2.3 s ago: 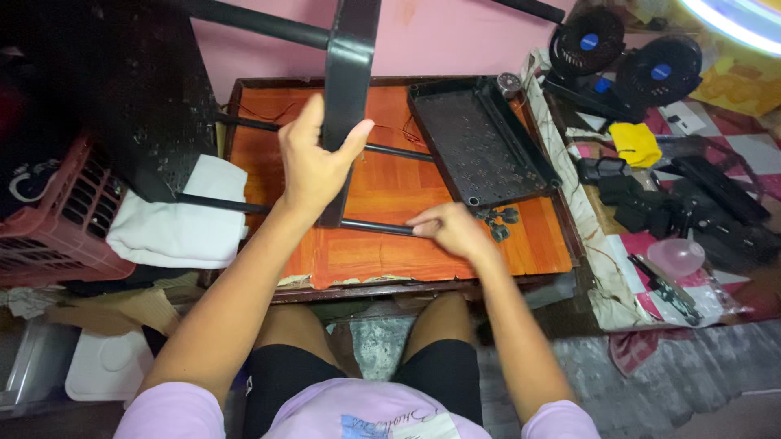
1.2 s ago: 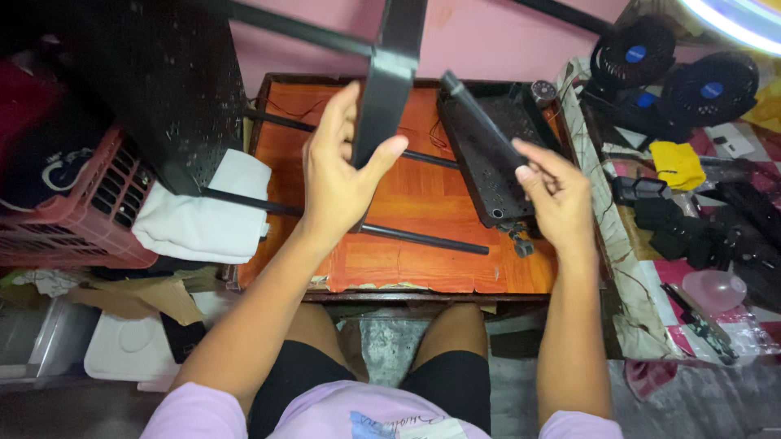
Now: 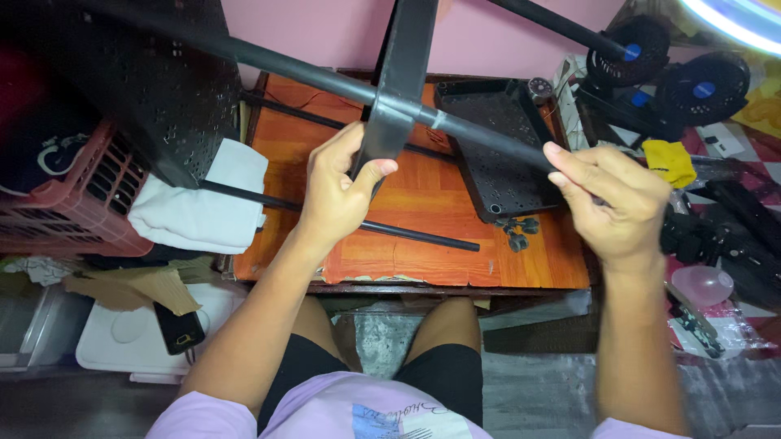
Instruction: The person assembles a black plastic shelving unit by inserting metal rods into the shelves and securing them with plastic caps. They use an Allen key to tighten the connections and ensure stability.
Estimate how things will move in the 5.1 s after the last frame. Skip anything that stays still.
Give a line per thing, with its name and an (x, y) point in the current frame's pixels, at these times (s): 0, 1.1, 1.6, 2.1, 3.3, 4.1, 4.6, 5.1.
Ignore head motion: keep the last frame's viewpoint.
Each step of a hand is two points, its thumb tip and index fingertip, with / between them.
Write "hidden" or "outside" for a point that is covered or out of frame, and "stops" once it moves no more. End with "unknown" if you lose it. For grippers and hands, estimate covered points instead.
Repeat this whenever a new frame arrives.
black shelving unit frame: (393, 104) (390, 113) (385, 94) (375, 97) (387, 88) (385, 94) stops
black perforated shelf tray: (500, 151) (500, 151) (500, 151) (508, 153) (593, 144) (585, 158) (591, 171) (625, 179)
left hand: (396, 163)/(389, 143) (375, 223)/(353, 216) (385, 204)/(364, 203) (367, 188)/(344, 192) (477, 218)/(482, 179) (513, 255)/(531, 235) (513, 261)/(521, 247) (462, 216)/(464, 193)
right hand: (552, 170)/(553, 148) (564, 140)/(556, 122) (567, 188)/(581, 172) (541, 198)/(579, 199) (583, 219)/(636, 212) (587, 222)/(629, 217) (532, 208)/(504, 200) (563, 202)/(531, 186)

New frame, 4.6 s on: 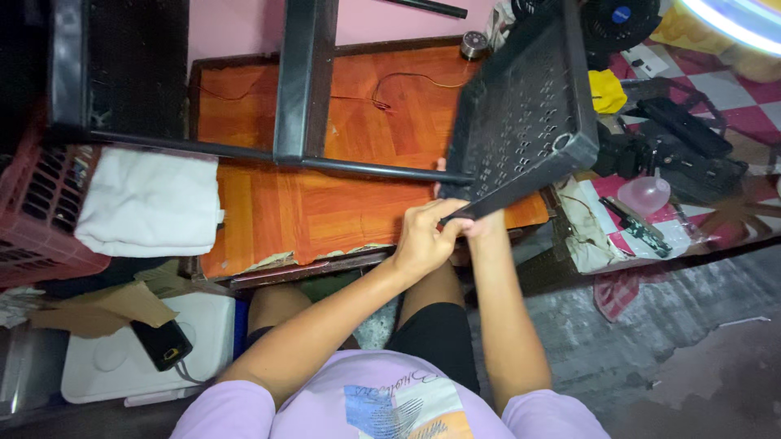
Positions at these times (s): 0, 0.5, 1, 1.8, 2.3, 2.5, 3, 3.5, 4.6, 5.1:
black shelving unit frame: (305, 73) (307, 75) (308, 67) (360, 77) (344, 93) (341, 96) (339, 97) (343, 96) stops
black perforated shelf tray: (519, 116) (550, 119) (582, 124) (561, 140) (565, 128) (559, 128) (530, 125) (538, 123) (527, 126) (520, 124)
left hand: (467, 219)/(472, 204) (411, 184)/(408, 160) (409, 171)/(422, 137) (445, 171)/(450, 138) (462, 239)/(467, 206) (455, 238)/(451, 221) (451, 240)/(439, 233) (452, 191)/(456, 169) (475, 186)/(474, 161) (478, 186)/(475, 158)
right hand: (482, 167)/(455, 164) (508, 155)/(476, 144) (528, 161)/(495, 139) (535, 163)/(503, 148) (519, 162)/(486, 136) (526, 160)/(497, 137) (516, 167)/(501, 174) (528, 174)/(499, 151) (495, 202)/(541, 179) (504, 199)/(549, 183)

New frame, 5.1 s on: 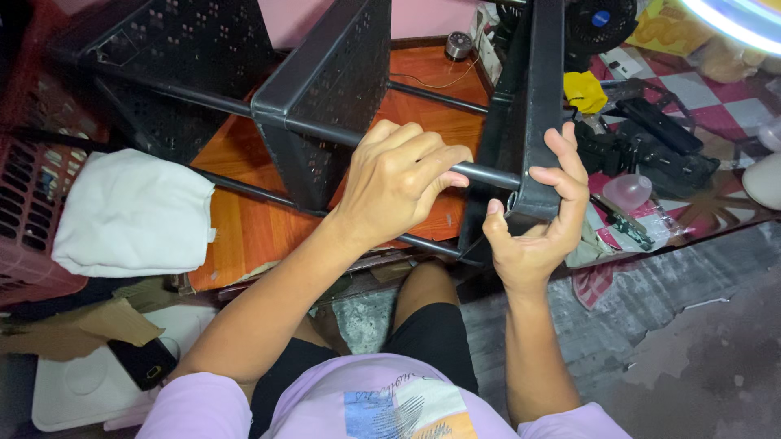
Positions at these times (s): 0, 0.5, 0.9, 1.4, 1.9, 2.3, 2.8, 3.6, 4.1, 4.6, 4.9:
black shelving unit frame: (330, 98) (328, 97) (330, 101) (326, 103) (331, 102) (330, 103) (323, 111) (341, 112) (340, 114) (317, 41) (285, 53)
black metal rod: hidden hidden hidden hidden hidden hidden (511, 25) (471, 36) (479, 38) (421, 37) (382, 37)
black perforated shelf tray: (522, 119) (522, 122) (524, 123) (514, 126) (521, 130) (526, 131) (517, 136) (505, 164) (505, 173) (579, 116) (476, 137)
left hand: (465, 182)/(462, 154) (460, 183)/(458, 158) (461, 192)/(467, 166) (456, 192)/(457, 171) (454, 196)/(459, 173) (457, 199)/(460, 177) (448, 207)/(451, 191) (447, 240)/(451, 223) (331, 101)/(283, 62) (314, 107)/(284, 85) (277, 143)/(253, 132)
right hand: (490, 194)/(533, 178) (497, 196)/(540, 181) (497, 195)/(543, 178) (557, 196)/(504, 178) (550, 170)/(513, 180) (544, 167)/(516, 185) (512, 176)/(506, 198) (532, 121)/(557, 86) (534, 113)/(562, 65) (528, 169)/(682, 118) (419, 210)/(511, 165)

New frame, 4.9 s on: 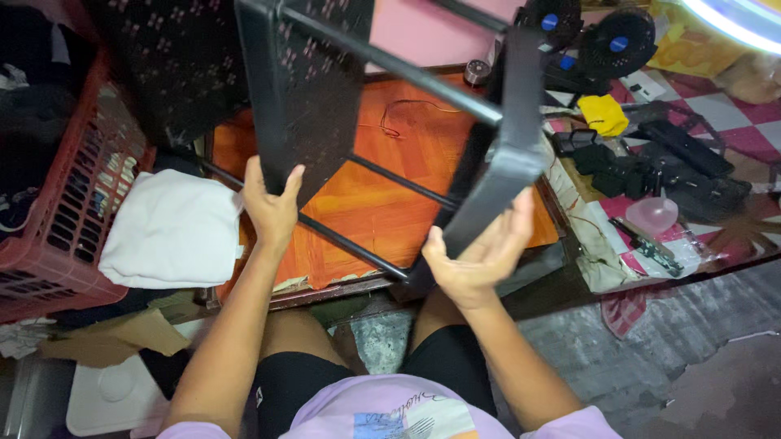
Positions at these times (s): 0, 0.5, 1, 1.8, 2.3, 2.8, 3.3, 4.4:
black shelving unit frame: (311, 85) (287, 88) (278, 100) (260, 111) (254, 125) (253, 117) (247, 122) (237, 124)
black metal rod: (400, 68) (356, 107) (344, 118) (338, 139) (336, 151) (338, 154) (339, 154) (309, 158)
black perforated shelf tray: (491, 159) (463, 160) (456, 176) (462, 179) (454, 186) (459, 180) (454, 186) (441, 194)
left hand: (302, 166)/(280, 156) (290, 166)/(284, 156) (440, 133)/(414, 141) (426, 137)/(402, 157) (428, 149)/(401, 173) (426, 149)/(401, 178) (432, 151)/(403, 181) (400, 163)/(378, 187)
right hand: (436, 229)/(525, 185) (416, 230)/(479, 188) (469, 183)/(460, 152) (495, 186)/(476, 164) (486, 195)/(470, 171) (486, 200)/(470, 177) (487, 197)/(471, 176) (450, 202)/(446, 183)

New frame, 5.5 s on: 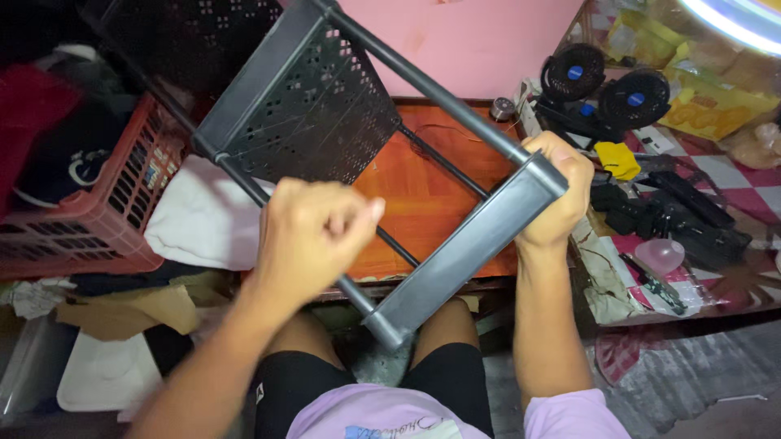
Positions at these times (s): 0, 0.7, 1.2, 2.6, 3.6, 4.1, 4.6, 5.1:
black shelving unit frame: (305, 110) (299, 101) (313, 93) (317, 64) (338, 33) (391, 56) (392, 56) (376, 71)
black metal rod: (299, 238) (304, 235) (328, 231) (361, 190) (385, 68) (433, 63) (434, 66) (419, 83)
black perforated shelf tray: (466, 250) (465, 244) (495, 238) (522, 190) (485, 133) (524, 127) (524, 126) (514, 139)
left hand: (379, 206)/(363, 224) (492, 137)/(481, 131) (514, 132)/(503, 126) (416, 244)/(391, 205) (453, 107)/(447, 65) (523, 144)/(502, 114) (490, 136)/(477, 94) (504, 172)/(497, 166)
right hand: (565, 153)/(523, 175) (569, 143)/(521, 173) (594, 135)/(549, 168) (590, 84)/(562, 111) (576, 39)/(550, 43) (551, 125)/(542, 132) (486, 207)/(480, 193) (489, 201)/(485, 191)

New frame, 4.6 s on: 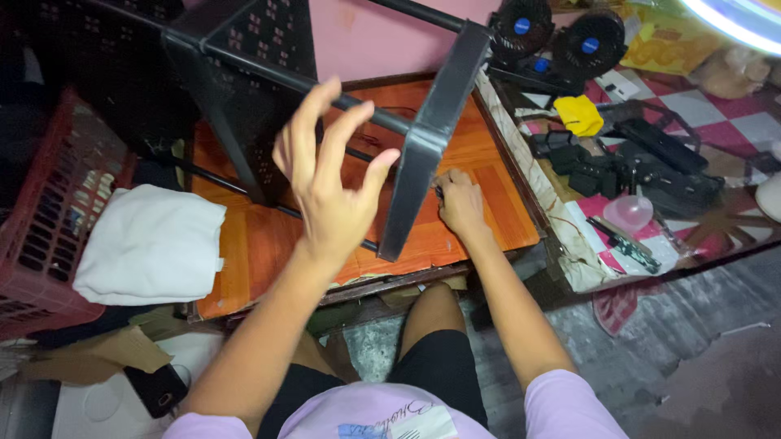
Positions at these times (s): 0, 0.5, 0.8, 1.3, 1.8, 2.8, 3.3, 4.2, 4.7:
black shelving unit frame: (250, 85) (245, 102) (247, 101) (251, 94) (257, 113) (251, 123) (250, 122) (256, 131) (267, 133)
black metal rod: (307, 87) (305, 104) (297, 94) (294, 92) (294, 90) (290, 98) (290, 104) hidden hidden
black perforated shelf tray: (432, 137) (433, 144) (424, 148) (425, 141) (426, 141) (416, 148) (417, 150) (433, 140) (447, 134)
small black caster wheel: hidden hidden hidden (460, 167) (469, 164) (446, 164) (443, 171) hidden hidden
small black caster wheel: (463, 217) (463, 217) (463, 217) (463, 217) (463, 217) (463, 217) (463, 217) (457, 213) (496, 242)
left hand: (398, 152)/(366, 110) (428, 185)/(421, 177) (410, 175)/(409, 173) (406, 170)/(402, 177) (406, 169)/(406, 172) (404, 174)/(403, 172) (403, 181)/(404, 179) (413, 236)/(411, 228) (441, 191)/(442, 179)
right hand: (445, 199)/(436, 185) (447, 191)/(442, 181) (442, 200)/(440, 177) (460, 172)/(475, 156) (490, 175)/(485, 144) (448, 172)/(451, 147) (450, 180)/(451, 148) (454, 220)/(456, 202) (497, 248)/(509, 232)

